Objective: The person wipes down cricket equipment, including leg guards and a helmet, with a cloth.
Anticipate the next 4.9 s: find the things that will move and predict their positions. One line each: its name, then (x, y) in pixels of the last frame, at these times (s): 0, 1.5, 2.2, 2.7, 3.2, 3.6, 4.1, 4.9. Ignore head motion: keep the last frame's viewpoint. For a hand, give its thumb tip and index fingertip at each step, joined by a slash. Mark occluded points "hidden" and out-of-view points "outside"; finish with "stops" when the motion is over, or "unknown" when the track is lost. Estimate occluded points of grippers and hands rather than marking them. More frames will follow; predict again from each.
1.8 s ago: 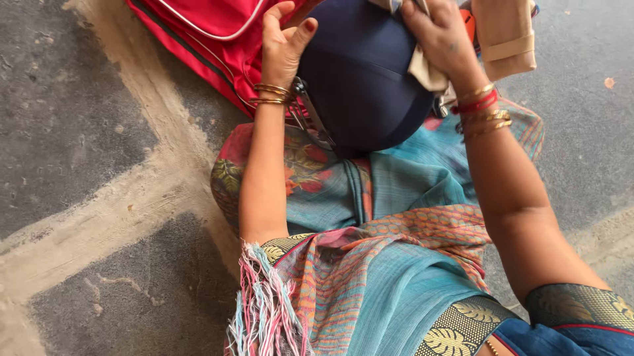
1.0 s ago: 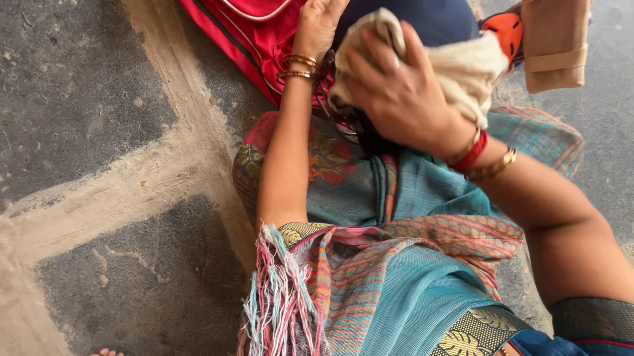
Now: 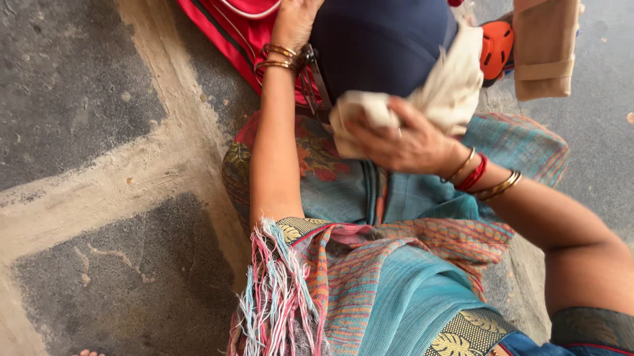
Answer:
navy blue cricket helmet: (381, 54) hidden hidden hidden (341, 45) (330, 66) (330, 67) (342, 42)
beige wiping cloth: (426, 94) (382, 67) (381, 73) (400, 76) (384, 83) (383, 51) (381, 41) (395, 39)
right hand: (379, 139)/(351, 127) (359, 115)/(336, 88) (317, 117)/(297, 104) (380, 115)/(366, 103) (329, 104)/(313, 85) (324, 15)/outside (312, 8)/outside (389, 49)/(395, 30)

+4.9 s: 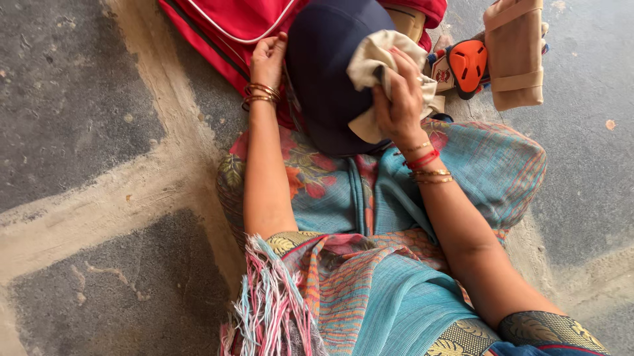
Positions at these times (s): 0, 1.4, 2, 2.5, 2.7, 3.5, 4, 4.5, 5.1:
navy blue cricket helmet: (337, 74) (370, 70) (368, 79) (370, 78) (368, 81) (365, 79) (365, 87) (371, 81) (367, 83)
beige wiping cloth: (384, 74) (382, 80) (397, 51) (417, 78) (414, 83) (386, 74) (384, 62) (379, 39) (387, 51)
left hand: (283, 34)/(283, 46) (328, 43)/(330, 19) (335, 48)/(331, 20) (334, 51)/(328, 25) (332, 52)/(326, 26) (322, 51)/(323, 24) (326, 51)/(323, 26) (330, 55)/(324, 23) (289, 47)/(307, 22)
right hand: (380, 83)/(384, 67) (359, 95)/(352, 75) (384, 7)/(388, 3) (422, 40)/(421, 41) (416, 58)/(420, 53) (355, 91)/(356, 60) (346, 49)/(350, 38) (348, 4)/(358, 0) (335, 59)/(345, 44)

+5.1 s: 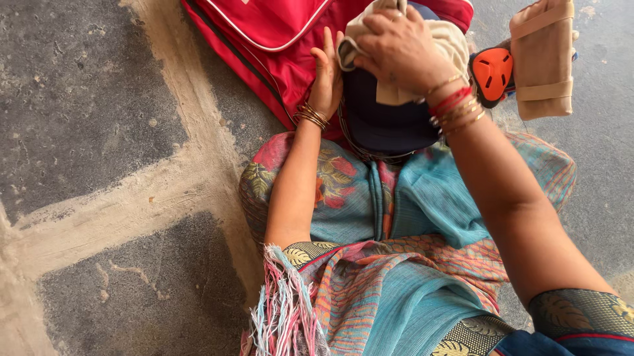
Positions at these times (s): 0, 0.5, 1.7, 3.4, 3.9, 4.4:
navy blue cricket helmet: (388, 87) (394, 76) (397, 81) (412, 91) (400, 94) (403, 101)
beige wiping cloth: (411, 54) (422, 81) hidden hidden (436, 59) (443, 63)
left hand: (310, 53)/(328, 27) (319, 49)/(335, 24) (384, 72)/(348, 25) (396, 72)/(391, 50) (316, 45)/(334, 48) (326, 45)/(338, 47)
right hand: (357, 64)/(368, 48) (376, 108)/(355, 88) unknown

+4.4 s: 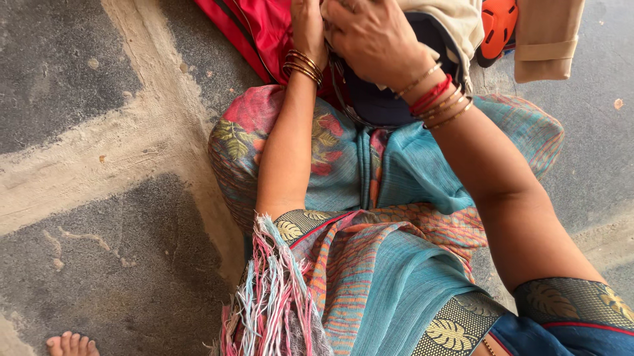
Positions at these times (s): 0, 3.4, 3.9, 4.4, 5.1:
navy blue cricket helmet: (391, 64) hidden hidden (389, 58) (377, 54)
beige wiping cloth: (446, 22) (446, 92) (463, 74) (437, 87) (433, 57)
right hand: (338, 45)/(340, 35) (410, 115)/(399, 100) (418, 105)/(424, 98) (360, 129)/(348, 110) unknown

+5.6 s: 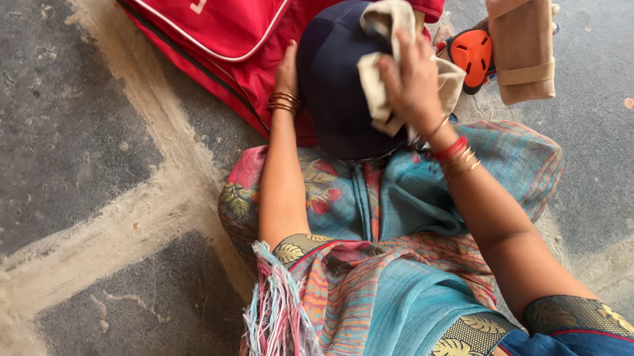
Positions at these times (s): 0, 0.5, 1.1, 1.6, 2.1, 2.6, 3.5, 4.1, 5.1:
navy blue cricket helmet: (352, 79) (364, 76) (385, 98) (379, 93) (387, 77) (393, 87) (380, 82) (371, 67) (337, 68)
beige wiping cloth: (396, 69) (427, 69) (462, 71) (409, 69) (510, 55) (402, 58) (416, 29) (395, 67) (361, 73)
left hand: (286, 40)/(303, 41) (292, 40)/(299, 35) (336, 37)/(344, 38) (323, 35)/(332, 38) (301, 14)/(331, 21) (323, 22)/(346, 23) (285, 23)/(301, 16) (267, 1)/(309, 10) (259, 9)/(271, 6)
right hand: (384, 62)/(400, 32) (434, 43)/(428, 28) (480, 57)/(475, 46) (418, 61)/(417, 45) (449, 49)/(455, 29) (377, 45)/(380, 35) (383, 1)/(384, 9) (357, 105)/(336, 76) (349, 50)/(359, 18)

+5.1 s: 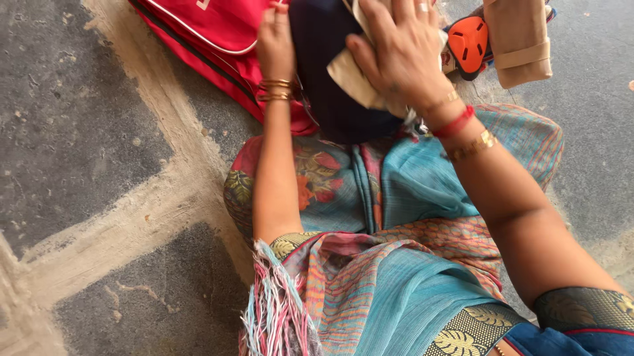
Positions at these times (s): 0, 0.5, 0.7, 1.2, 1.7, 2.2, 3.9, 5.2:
navy blue cricket helmet: (347, 61) (353, 68) (345, 69) (343, 63) (332, 52) (361, 44) (331, 49) (350, 52)
beige wiping cloth: (371, 64) (377, 66) (379, 66) (383, 67) (389, 68) (415, 25) (372, 44) (431, 45)
left hand: (270, 6)/(281, 3) (317, 34)/(304, 13) (299, 31)/(293, 21) (296, 41)/(284, 25) (281, 53)/(286, 58) (305, 54)/(301, 36) unknown

